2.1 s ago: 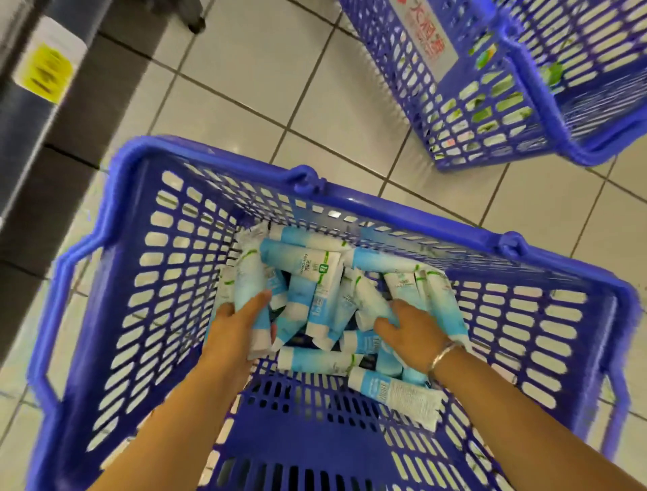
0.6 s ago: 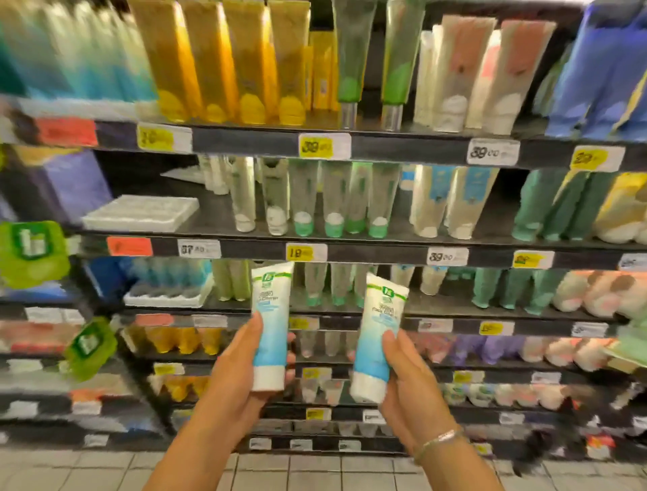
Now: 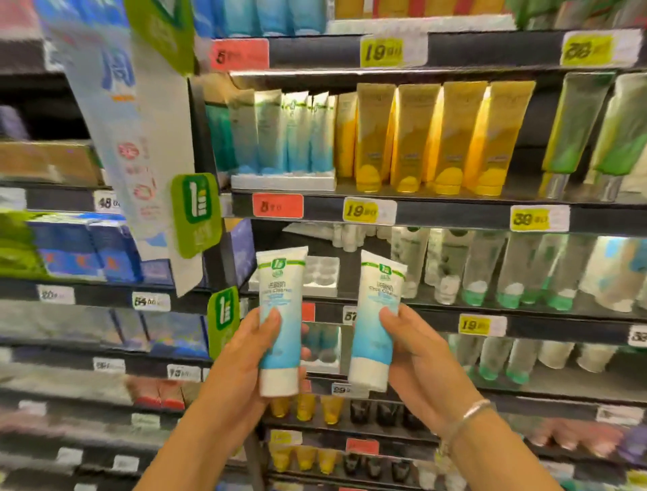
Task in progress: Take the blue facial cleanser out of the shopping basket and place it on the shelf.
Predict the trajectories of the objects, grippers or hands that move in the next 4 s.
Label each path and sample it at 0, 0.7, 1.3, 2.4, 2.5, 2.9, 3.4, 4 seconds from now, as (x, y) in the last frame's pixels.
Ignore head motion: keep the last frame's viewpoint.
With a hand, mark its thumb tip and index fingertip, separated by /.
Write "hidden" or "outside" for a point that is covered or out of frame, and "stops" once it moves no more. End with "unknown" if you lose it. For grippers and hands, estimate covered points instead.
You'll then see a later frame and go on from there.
blue and white facial cleanser tube: (376, 321) (320, 148) (304, 121) (296, 131) stops
blue and white facial cleanser tube: (280, 320) (268, 190) (261, 164) (300, 155) (309, 146) (333, 127) (322, 133) (310, 134)
left hand: (282, 316)/(298, 310) (272, 183)/(277, 178) (262, 159)/(273, 155) (301, 146)/(311, 146) (311, 142)/(315, 140) (293, 150)/(293, 140) (283, 180)/(286, 171) (295, 222)/(297, 213)
right hand: (380, 316)/(360, 300) (312, 132)/(323, 130) (295, 131)/(308, 113) (301, 135)/(297, 138) (310, 129)/(304, 129) (329, 114)/(339, 109) (311, 122)/(328, 118) (328, 149)/(341, 146)

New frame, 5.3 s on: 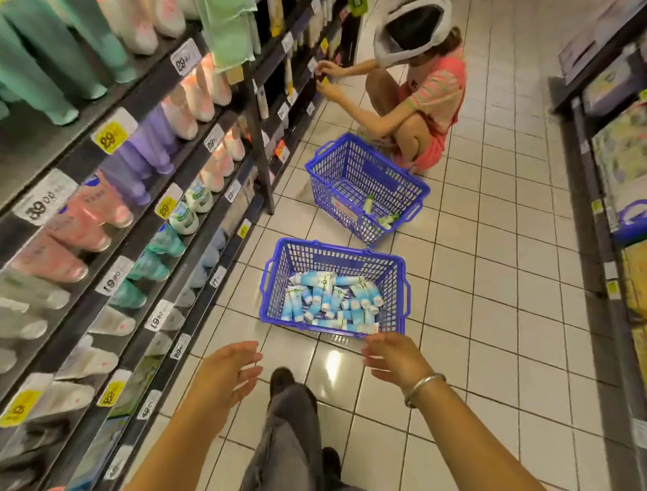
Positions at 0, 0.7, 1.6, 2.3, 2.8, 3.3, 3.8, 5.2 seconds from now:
blue and white facial cleanser tube: hidden hidden (322, 303) (333, 287) (301, 214) (153, 215) hidden hidden
blue and white facial cleanser tube: hidden hidden (299, 303) (297, 277) (234, 217) (10, 322) hidden hidden
left hand: (253, 348)/(259, 342) (285, 283)/(287, 280) (304, 308)/(293, 312) (302, 274)/(302, 278) (241, 216)/(245, 219) (6, 318)/(47, 302) unknown
right hand: (365, 343)/(363, 343) (353, 295)/(352, 291) (318, 295)/(322, 298) (336, 277)/(325, 288) (305, 207)/(291, 223) (159, 215)/(143, 213) unknown

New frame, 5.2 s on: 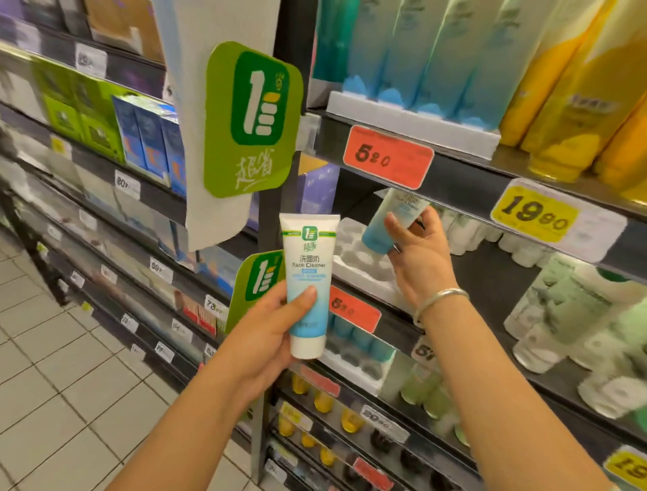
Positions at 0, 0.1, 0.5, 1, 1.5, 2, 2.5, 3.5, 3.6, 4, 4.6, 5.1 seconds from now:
blue and white facial cleanser tube: (390, 221) (379, 210) (364, 198) (365, 198) (357, 205) stops
blue and white facial cleanser tube: (308, 285) (306, 274) (290, 274) (282, 271) (309, 271) (388, 256) (404, 225) (382, 218) (381, 219) (385, 214) stops
left hand: (316, 297)/(329, 279) (312, 285)/(327, 271) (292, 286)/(314, 267) (287, 284)/(308, 264) (320, 279)/(335, 267) (388, 260)/(393, 264) (365, 274)/(366, 261) (360, 268)/(366, 261) (359, 268)/(366, 260) (379, 322)/(382, 319) outside unknown
right hand: (383, 217)/(393, 203) (369, 211)/(383, 197) (352, 204)/(367, 187) (346, 207)/(372, 199) (371, 214)/(368, 217) (391, 241)/(381, 237) (420, 206)/(421, 213) (377, 205)/(390, 208) (379, 210)/(393, 210) (456, 329)/(447, 326) unknown

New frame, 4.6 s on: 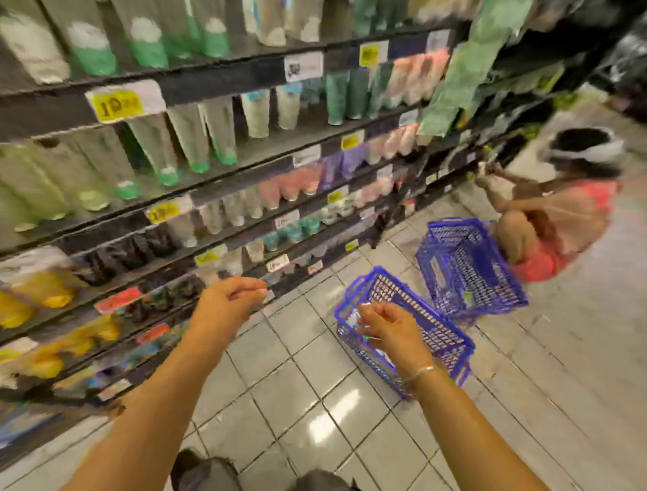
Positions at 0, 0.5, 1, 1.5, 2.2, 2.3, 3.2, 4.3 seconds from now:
blue and white facial cleanser tube: hidden hidden hidden (407, 354) (411, 355) (419, 355) (415, 285) (200, 214)
blue and white facial cleanser tube: hidden hidden hidden (387, 320) (382, 332) (382, 332) (391, 272) (22, 292)
left hand: (264, 291)/(268, 288) (406, 285)/(410, 282) (407, 287)/(411, 285) (373, 325)/(373, 325) (384, 337)/(375, 333) (381, 337)/(375, 336) (389, 276)/(391, 277) (56, 305)/(71, 282)
right hand: (362, 311)/(360, 317) (479, 333)/(478, 333) (456, 329)/(455, 326) (408, 357)/(409, 355) (402, 350)/(410, 351) (411, 348)/(417, 351) (416, 293)/(412, 290) (200, 247)/(171, 223)

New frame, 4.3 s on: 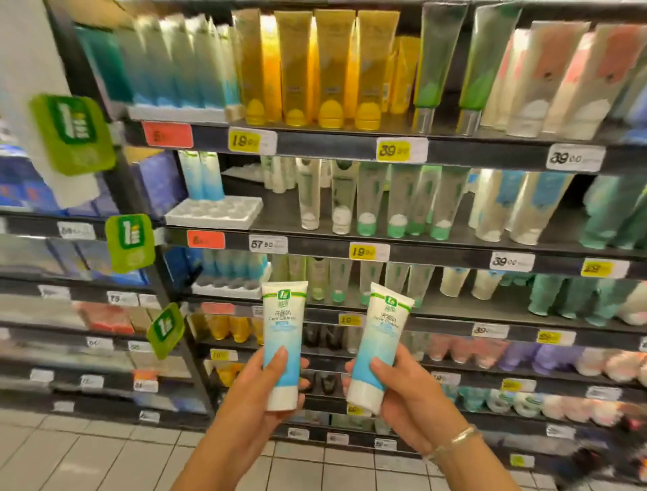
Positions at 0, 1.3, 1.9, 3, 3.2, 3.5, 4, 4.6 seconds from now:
blue and white facial cleanser tube: (378, 347) (238, 185) (235, 191) (216, 177) stops
blue and white facial cleanser tube: (283, 344) (175, 201) (165, 183) (238, 178) (245, 179) (239, 183) (234, 181) (222, 174)
left hand: (288, 358)/(295, 347) (182, 210)/(191, 213) (176, 195)/(189, 194) (224, 208)/(222, 201) (220, 214)/(222, 212) (218, 217)/(217, 216) (214, 206)/(215, 206) (266, 284)/(267, 284)
right hand: (368, 371)/(358, 342) (235, 174)/(242, 169) (223, 185)/(232, 190) (258, 178)/(258, 175) (267, 178)/(267, 183) (255, 181)/(261, 193) (251, 185)/(263, 184) (330, 303)/(324, 306)

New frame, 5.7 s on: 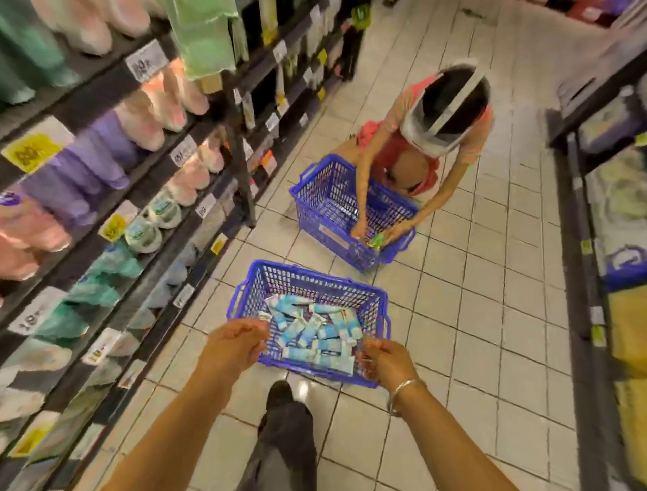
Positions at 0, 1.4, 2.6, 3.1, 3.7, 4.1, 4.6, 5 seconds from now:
blue and white facial cleanser tube: hidden (336, 323) (307, 271) (208, 224) hidden hidden hidden hidden
blue and white facial cleanser tube: (286, 307) (287, 309) (274, 268) (94, 294) hidden hidden hidden hidden
left hand: (265, 329)/(266, 328) (279, 294)/(271, 297) (285, 288)/(288, 268) (138, 292)/(113, 276) unknown
right hand: (364, 350)/(360, 348) (331, 325)/(337, 328) (298, 274)/(299, 266) (193, 232)/(189, 226) unknown

